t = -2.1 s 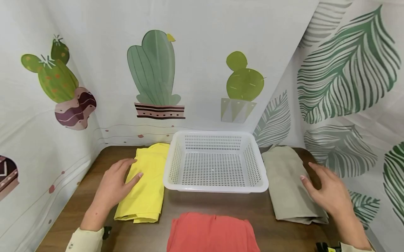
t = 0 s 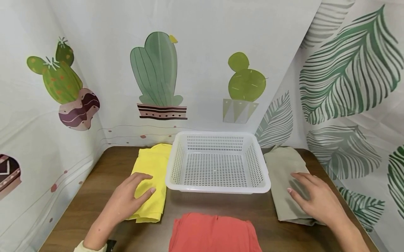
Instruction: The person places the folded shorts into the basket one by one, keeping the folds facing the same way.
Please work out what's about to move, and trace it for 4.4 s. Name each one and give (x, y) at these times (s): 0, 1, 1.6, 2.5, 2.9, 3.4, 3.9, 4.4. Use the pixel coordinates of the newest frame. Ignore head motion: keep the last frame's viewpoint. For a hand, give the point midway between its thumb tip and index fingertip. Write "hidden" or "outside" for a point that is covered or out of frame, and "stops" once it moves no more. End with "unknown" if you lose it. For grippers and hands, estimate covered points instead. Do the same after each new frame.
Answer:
left hand: (154, 184) (163, 193) (172, 200) (177, 206) (178, 209) (178, 212) (180, 216) (182, 221)
right hand: (292, 183) (285, 190) (282, 194) (276, 201) (272, 203) (268, 206) (263, 209) (257, 212)

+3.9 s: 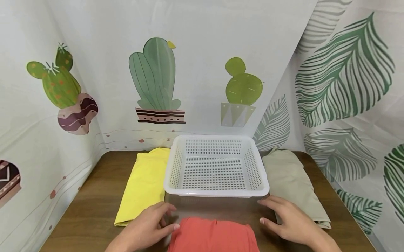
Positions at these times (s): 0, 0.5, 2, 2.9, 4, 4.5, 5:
left hand: (179, 220) (181, 225) (189, 230) (188, 232) (188, 238) stops
right hand: (262, 211) (256, 215) (244, 235) (239, 241) (238, 245) stops

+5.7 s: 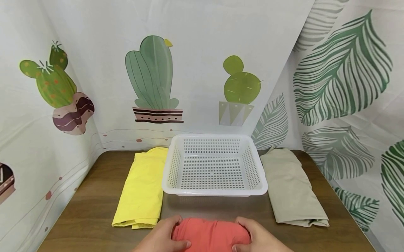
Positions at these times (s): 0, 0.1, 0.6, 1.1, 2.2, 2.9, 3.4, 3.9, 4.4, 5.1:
folded coral red shorts: (211, 240) (212, 240) (212, 239) (212, 240) (213, 240) (214, 240) (215, 239) (216, 238) (218, 236) (220, 231)
left hand: (189, 238) (189, 238) (188, 233) (192, 235) (191, 233) (191, 233) (191, 231) (191, 229) (191, 225) (196, 217)
right hand: (234, 244) (234, 243) (235, 243) (236, 245) (237, 240) (239, 238) (241, 236) (242, 232) (243, 226) (246, 222)

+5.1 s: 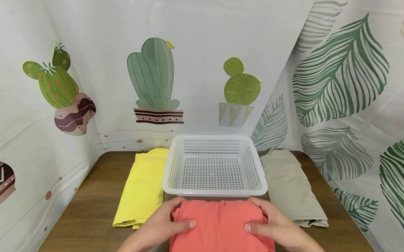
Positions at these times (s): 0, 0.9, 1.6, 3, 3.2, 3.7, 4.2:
folded coral red shorts: (220, 230) (222, 224) (223, 219) (225, 213) (225, 212) (224, 209) (223, 206)
left hand: (196, 216) (198, 209) (199, 205) (203, 198) (201, 197) (201, 195) (201, 190)
right hand: (246, 222) (248, 213) (247, 206) (248, 198) (247, 197) (247, 194) (246, 191)

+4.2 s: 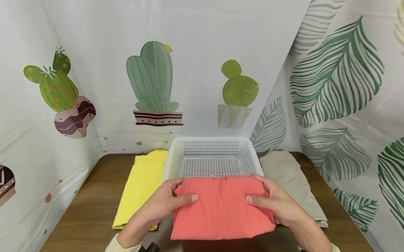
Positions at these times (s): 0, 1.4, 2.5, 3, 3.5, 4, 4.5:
folded coral red shorts: (222, 207) (223, 201) (222, 190) (222, 184) (221, 180) (221, 178) (220, 175)
left hand: (200, 190) (200, 185) (199, 174) (197, 171) (197, 168) (196, 167) (197, 164)
right hand: (245, 192) (246, 187) (245, 178) (246, 173) (246, 169) (246, 168) (244, 165)

